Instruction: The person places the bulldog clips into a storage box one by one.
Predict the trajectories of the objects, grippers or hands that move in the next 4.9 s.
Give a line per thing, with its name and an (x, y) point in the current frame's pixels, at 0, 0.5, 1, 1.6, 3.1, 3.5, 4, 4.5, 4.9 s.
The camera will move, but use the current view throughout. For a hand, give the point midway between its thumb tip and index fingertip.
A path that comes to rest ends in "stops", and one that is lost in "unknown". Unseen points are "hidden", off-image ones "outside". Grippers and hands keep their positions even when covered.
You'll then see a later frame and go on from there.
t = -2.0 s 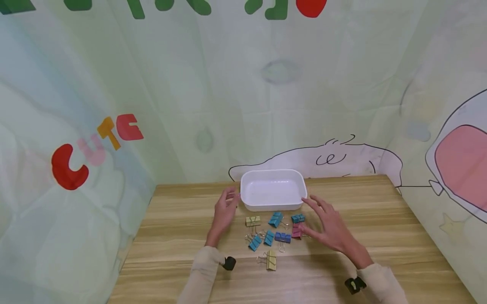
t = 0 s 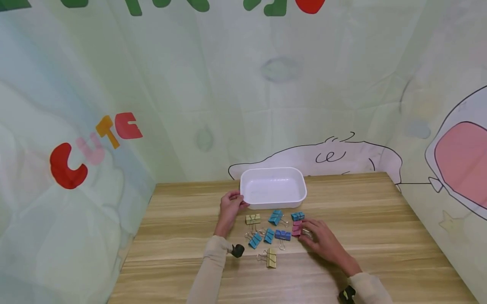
pink bulldog clip: (297, 229) (298, 229) (298, 225) (291, 198) (276, 196) stops
right hand: (289, 231) (290, 233) (291, 227) (282, 200) (272, 182) (277, 188) (282, 201) (284, 215) (285, 216)

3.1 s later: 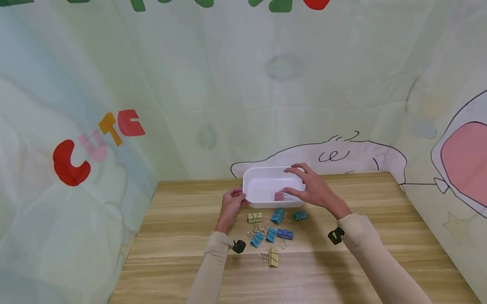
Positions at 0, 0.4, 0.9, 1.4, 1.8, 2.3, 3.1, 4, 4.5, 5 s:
teal bulldog clip: (301, 215) (301, 215) (301, 215) (301, 215) (300, 215) (300, 214) (301, 215) (306, 209) (313, 202) (312, 186)
right hand: (275, 181) (280, 187) (285, 200) (286, 215) (287, 215) (286, 215) (289, 214) (294, 208) (301, 202) (300, 187)

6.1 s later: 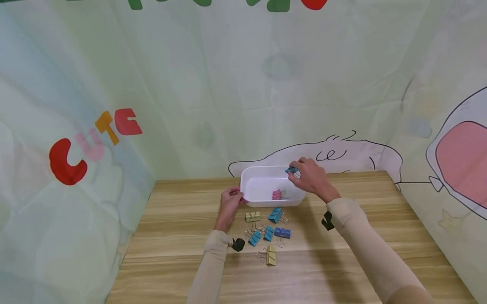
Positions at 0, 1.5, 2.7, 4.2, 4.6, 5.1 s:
teal bulldog clip: (291, 171) (285, 183) stops
dark blue bulldog clip: (282, 233) (282, 233) (282, 233) (282, 229) (282, 224) (278, 207)
right hand: (280, 172) (275, 175) (271, 221) (275, 230) (275, 224) (271, 208)

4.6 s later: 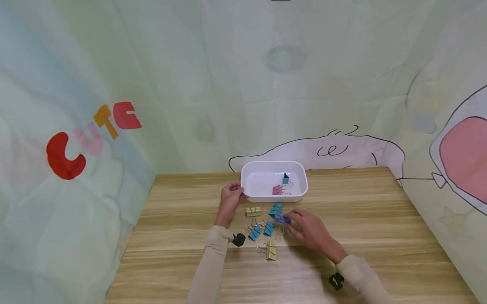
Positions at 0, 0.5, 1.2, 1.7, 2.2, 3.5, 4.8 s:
dark blue bulldog clip: (282, 220) (278, 203) (272, 173) (271, 169) (263, 191) stops
right hand: (275, 220) (271, 204) (264, 175) (262, 171) (259, 171) (264, 205) (265, 211)

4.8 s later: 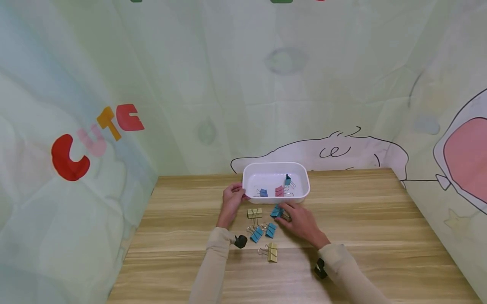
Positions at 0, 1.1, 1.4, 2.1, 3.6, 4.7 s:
turquoise bulldog clip: (277, 211) (274, 209) (273, 206) (270, 197) (271, 186) (271, 186)
right hand: (267, 212) (265, 210) (264, 206) (261, 197) (259, 177) (259, 225)

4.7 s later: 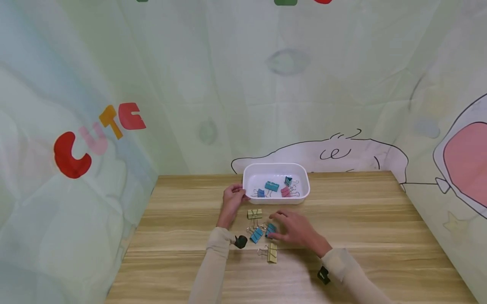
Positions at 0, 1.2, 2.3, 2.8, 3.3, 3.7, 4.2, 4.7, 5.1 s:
turquoise bulldog clip: (271, 230) (271, 230) (274, 208) (280, 186) (280, 180) (281, 186) (282, 194) stops
right hand: (259, 225) (258, 229) (263, 208) (267, 187) (266, 181) (266, 182) (264, 197) (262, 227) (260, 249)

